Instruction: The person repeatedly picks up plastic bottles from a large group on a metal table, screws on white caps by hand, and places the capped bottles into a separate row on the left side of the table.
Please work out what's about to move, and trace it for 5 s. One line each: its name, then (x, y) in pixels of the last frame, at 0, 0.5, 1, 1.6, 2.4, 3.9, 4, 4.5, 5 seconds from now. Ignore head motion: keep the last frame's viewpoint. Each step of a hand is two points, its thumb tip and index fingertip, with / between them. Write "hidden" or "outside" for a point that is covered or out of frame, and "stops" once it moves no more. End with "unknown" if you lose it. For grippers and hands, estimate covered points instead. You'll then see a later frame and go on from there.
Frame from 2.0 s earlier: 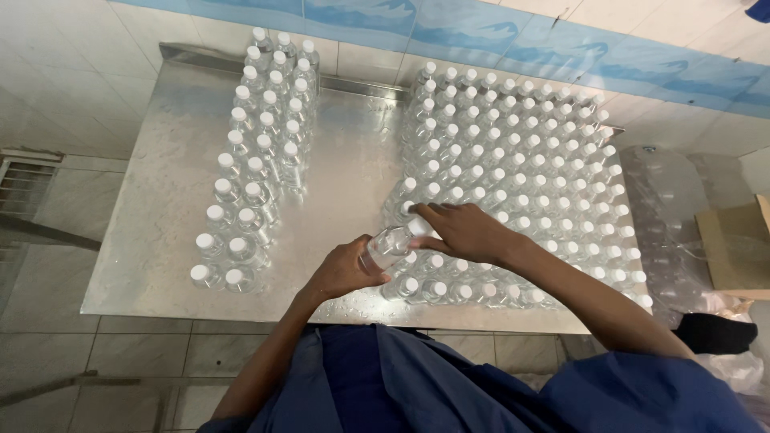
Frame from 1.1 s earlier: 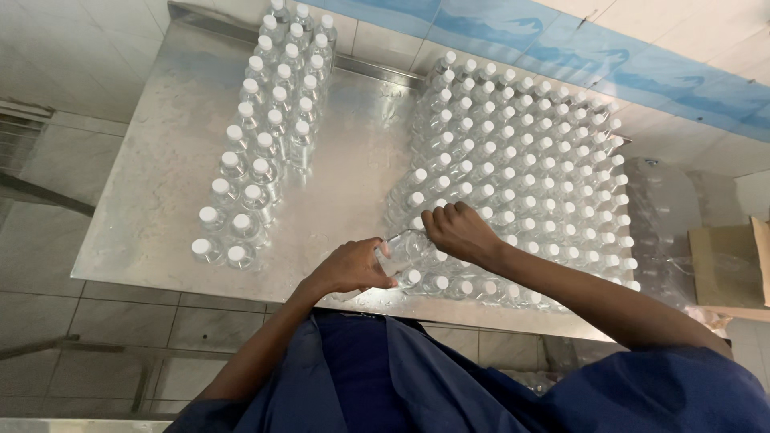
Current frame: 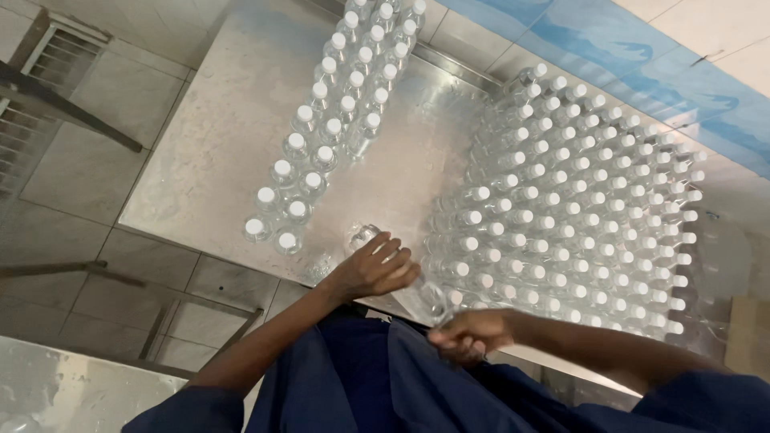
clear plastic bottle with white cap: (407, 279) (370, 196) (352, 153) stops
clear plastic bottle with white cap: (458, 202) (458, 202) (458, 202) (457, 197) (390, 223) (428, 167) (437, 174) (457, 263) (469, 311)
left hand: (412, 264)/(416, 265) (388, 212)/(350, 180) (358, 181)/(354, 175) (398, 219)/(395, 205) (405, 246)/(392, 232) (461, 212)/(439, 161) (469, 222)/(451, 161) (474, 306)/(457, 265) (467, 341)/(465, 295)
right hand: (432, 338)/(455, 342) (375, 188)/(402, 192) (374, 161)/(389, 158) (466, 196)/(472, 189) (539, 245)/(531, 233) (526, 306)/(518, 299) (522, 309)/(514, 301) (528, 262)/(524, 246) (496, 347)/(507, 330)

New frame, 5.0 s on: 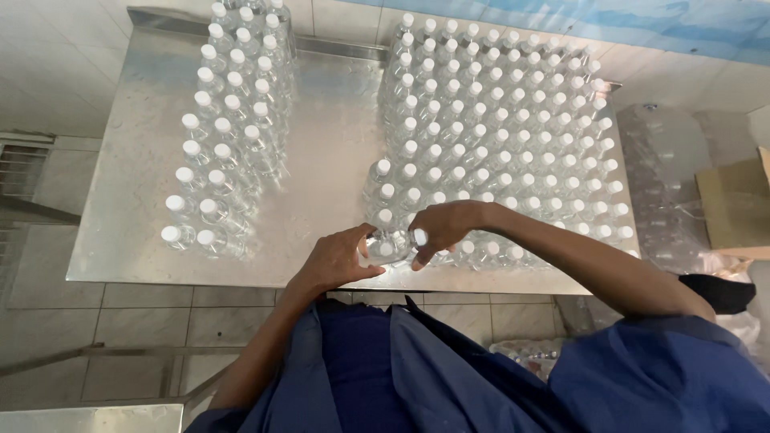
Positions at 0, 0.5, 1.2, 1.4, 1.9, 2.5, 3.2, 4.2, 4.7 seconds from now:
clear plastic bottle with white cap: (386, 248) (381, 270) (333, 250) (334, 242) (316, 238) (295, 225) (264, 187) (258, 176) (258, 176)
left hand: (384, 271)/(376, 234) (380, 290)/(372, 254) (341, 277)/(329, 253) (339, 271)/(329, 254) (319, 261)/(319, 251) (306, 215)/(310, 211) (294, 199)/(263, 192) (301, 210)/(300, 204) (315, 231)/(314, 222)
right hand: (413, 269)/(426, 253) (413, 282)/(422, 274) (381, 212)/(377, 220) (376, 225)/(376, 214) (362, 211)/(362, 209) (345, 257)/(355, 252) (249, 171)/(266, 167) (337, 180)/(335, 153) (370, 199)/(367, 170)

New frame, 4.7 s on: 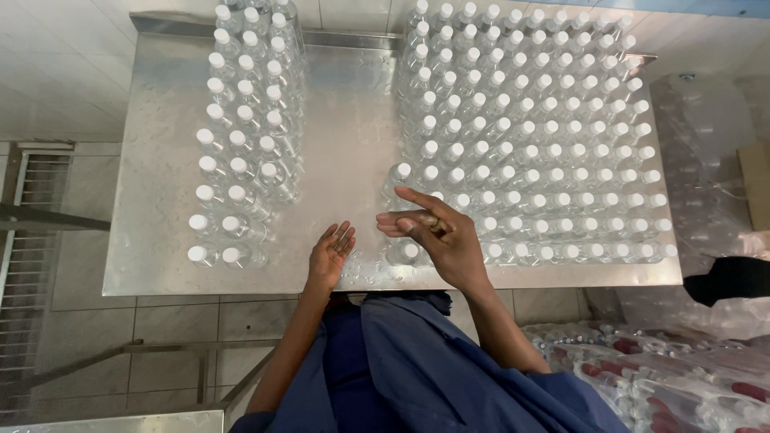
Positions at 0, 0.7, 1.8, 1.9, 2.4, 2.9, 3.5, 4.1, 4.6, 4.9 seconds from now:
clear plastic bottle with white cap: (396, 180) (396, 180) (395, 179) (398, 178) (347, 180) (339, 220) (338, 209) (339, 198) (336, 180) (349, 218)
left hand: (338, 236)/(337, 227) (344, 238)/(345, 230) (398, 196)/(406, 164) (401, 195)/(406, 161) (363, 187)/(351, 166) (349, 210)/(345, 208) (346, 202)/(343, 195) (349, 193)/(343, 184) (360, 212)/(342, 169) (373, 249)/(356, 194)
right hand: (400, 222)/(396, 191) (601, 296)/(579, 250) (494, 392)/(512, 402) (500, 381)/(500, 378) (488, 338)/(496, 329) (465, 313)/(472, 302) (462, 308)/(469, 298) (459, 310)/(468, 300) (450, 281)/(454, 265) (423, 222)/(424, 206)

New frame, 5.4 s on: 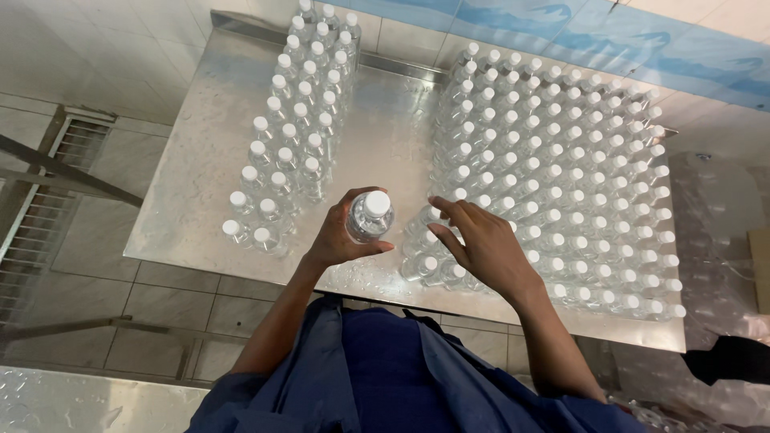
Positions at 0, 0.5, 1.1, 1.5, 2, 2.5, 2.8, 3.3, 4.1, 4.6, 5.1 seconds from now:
clear plastic bottle with white cap: (368, 216) (394, 260) (398, 255) (394, 255) (381, 249) (372, 261) (362, 252) (308, 209) (306, 200) stops
left hand: (392, 250)/(378, 193) (401, 290)/(405, 244) (401, 283)/(403, 246) (401, 278)/(401, 247) (387, 273)/(385, 245) (382, 264)/(400, 256) (375, 256)/(372, 234) (332, 231)/(319, 237) (317, 226)/(311, 225) (337, 228)/(332, 224) (410, 250)/(396, 212)
right hand: (431, 228)/(430, 205) (417, 264)/(431, 248) (437, 245)/(441, 248) (440, 232)/(439, 240) (421, 225)/(424, 230) (434, 312)/(445, 293) (379, 255)/(398, 251) (297, 210)/(326, 206) (429, 211)/(440, 210) (424, 217)/(433, 207) (433, 196)/(440, 178)

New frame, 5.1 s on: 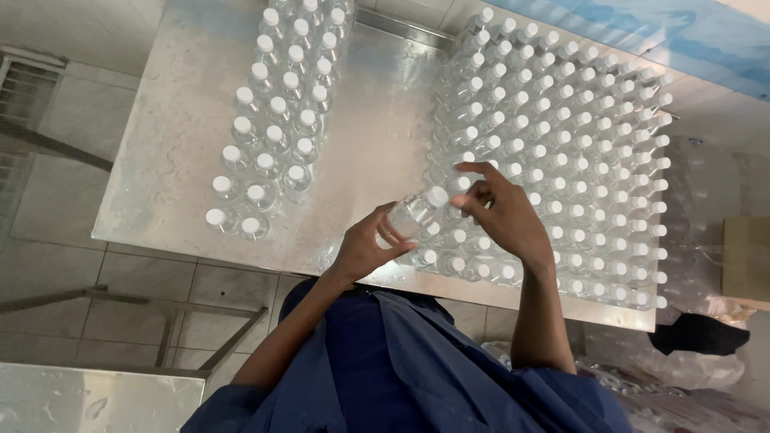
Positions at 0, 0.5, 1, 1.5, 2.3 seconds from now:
clear plastic bottle with white cap: (411, 216) (361, 216) (360, 205) (373, 202) (398, 248)
left hand: (413, 248)/(398, 205) (375, 227)/(365, 223) (376, 223)/(364, 212) (396, 236)/(368, 199) (387, 268)/(382, 234)
right hand: (447, 202)/(453, 178) (476, 254)/(476, 250) (465, 256)/(468, 251) (455, 242)/(460, 221) (438, 260)/(443, 243)

